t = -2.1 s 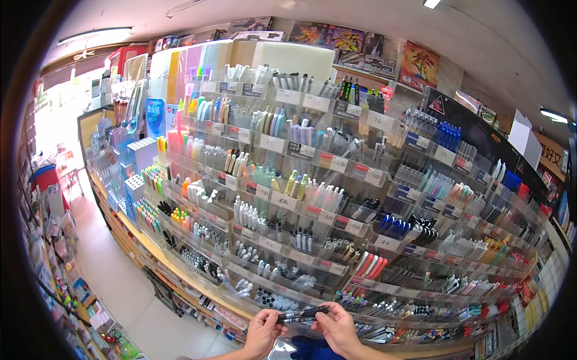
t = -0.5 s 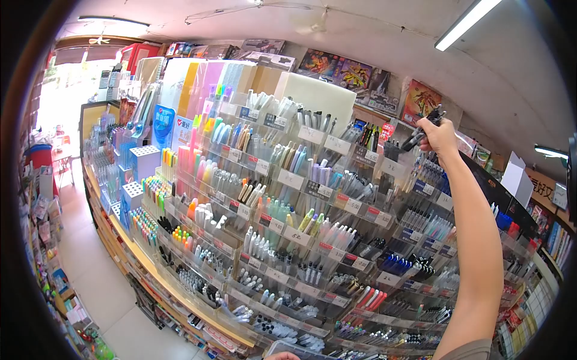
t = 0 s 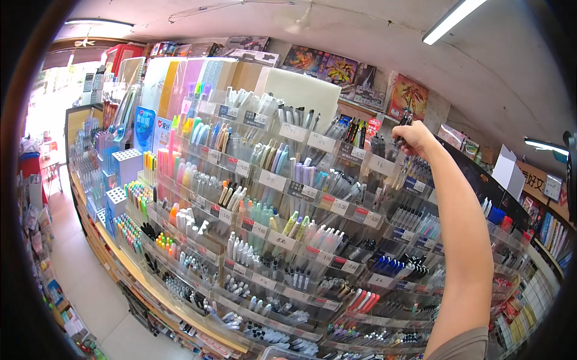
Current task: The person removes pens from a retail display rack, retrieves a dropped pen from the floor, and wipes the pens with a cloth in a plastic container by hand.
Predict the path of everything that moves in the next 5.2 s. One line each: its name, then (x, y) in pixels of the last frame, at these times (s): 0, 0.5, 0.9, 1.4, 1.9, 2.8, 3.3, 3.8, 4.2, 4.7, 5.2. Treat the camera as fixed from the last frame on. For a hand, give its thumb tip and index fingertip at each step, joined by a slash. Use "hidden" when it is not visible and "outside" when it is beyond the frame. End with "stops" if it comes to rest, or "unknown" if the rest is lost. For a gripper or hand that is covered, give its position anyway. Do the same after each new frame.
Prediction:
bunch of black pens: (403, 130) (387, 144) (386, 147) (385, 148) (384, 149) (386, 150) (387, 149) (389, 150) (384, 151) stops
right hand: (394, 132)/(400, 136) (385, 146)/(388, 147) (386, 144)/(389, 146) (386, 140)/(392, 138) (386, 135)/(389, 137) (409, 140)/(399, 135) (407, 141)/(405, 141) (404, 132)/(408, 142) (377, 134)/(380, 136) (375, 137)/(369, 135) (387, 139)/(384, 136)

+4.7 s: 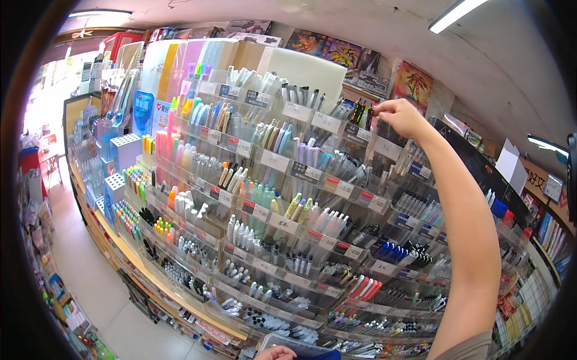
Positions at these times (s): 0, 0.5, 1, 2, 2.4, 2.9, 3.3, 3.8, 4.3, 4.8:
bunch of black pens: (389, 133) (390, 132) (405, 131) (401, 129) stops
bunch of black pens with green and orange accents: (361, 114) (361, 114) (361, 114) (361, 114) (361, 114) (361, 114) (364, 118) (367, 120) (367, 117) (374, 102)
right hand: (381, 119)/(375, 117) (394, 122)/(390, 119) (411, 102)/(411, 106) (401, 99)/(400, 102) (401, 111)/(404, 110) (375, 165)/(378, 157) (346, 91)/(348, 98) (351, 100)/(366, 111) (351, 95)/(370, 106) (385, 61)/(392, 71)

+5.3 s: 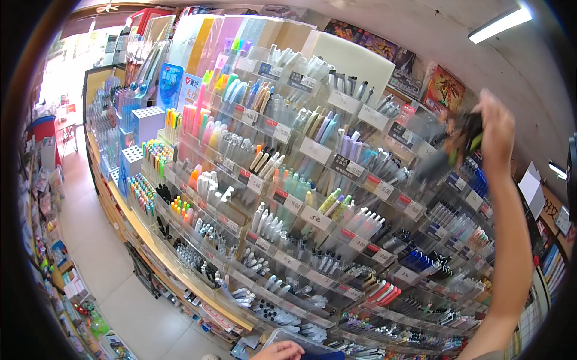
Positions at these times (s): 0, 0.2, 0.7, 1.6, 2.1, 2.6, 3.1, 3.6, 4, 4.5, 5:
bunch of black pens with green and orange accents: (453, 148) (344, 339) (309, 357) (291, 343) (288, 343) (305, 349) (290, 333) outside outside outside outside
blue cloth: (326, 355) (326, 355) (326, 355) outside outside outside (304, 355) outside (312, 351) outside (313, 349)
left hand: (295, 348)/(303, 353) (282, 338)/(308, 349) outside (302, 355)/(301, 356) (300, 355)/(301, 353) outside outside outside outside outside outside
right hand: (483, 99)/(478, 119) (358, 299)/(364, 304) (330, 345)/(332, 343) (352, 351)/(347, 354) outside/(315, 358) outside/(302, 351) (288, 349)/(291, 332) (324, 358)/(316, 350) (306, 346)/(305, 344) outside (311, 346)/(307, 341)

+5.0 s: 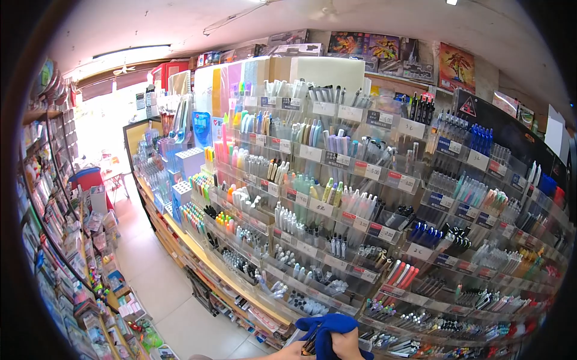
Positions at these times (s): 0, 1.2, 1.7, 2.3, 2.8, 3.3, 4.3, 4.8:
left hand: (324, 357)/(326, 354) (314, 355)/(315, 351) (316, 354)/(317, 351) (317, 356)/(318, 352) (310, 359)/(312, 356) (313, 358)/(320, 346) (314, 358)/(319, 350) (316, 358)/(323, 347)
right hand: (329, 328)/(325, 324) (338, 327)/(317, 326) (335, 330)/(315, 323) (339, 321)/(326, 319) (327, 330)/(323, 328) (325, 335)/(322, 331) (327, 338)/(324, 331) (339, 329)/(331, 324)

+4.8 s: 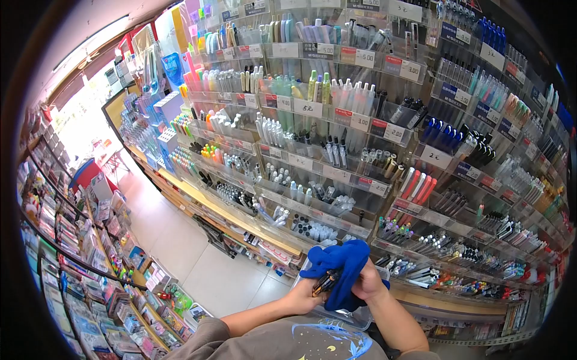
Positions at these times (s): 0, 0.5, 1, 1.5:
right hand: (349, 260)/(340, 253) (359, 261)/(337, 251) (357, 267)/(337, 256) (364, 250)/(330, 243)

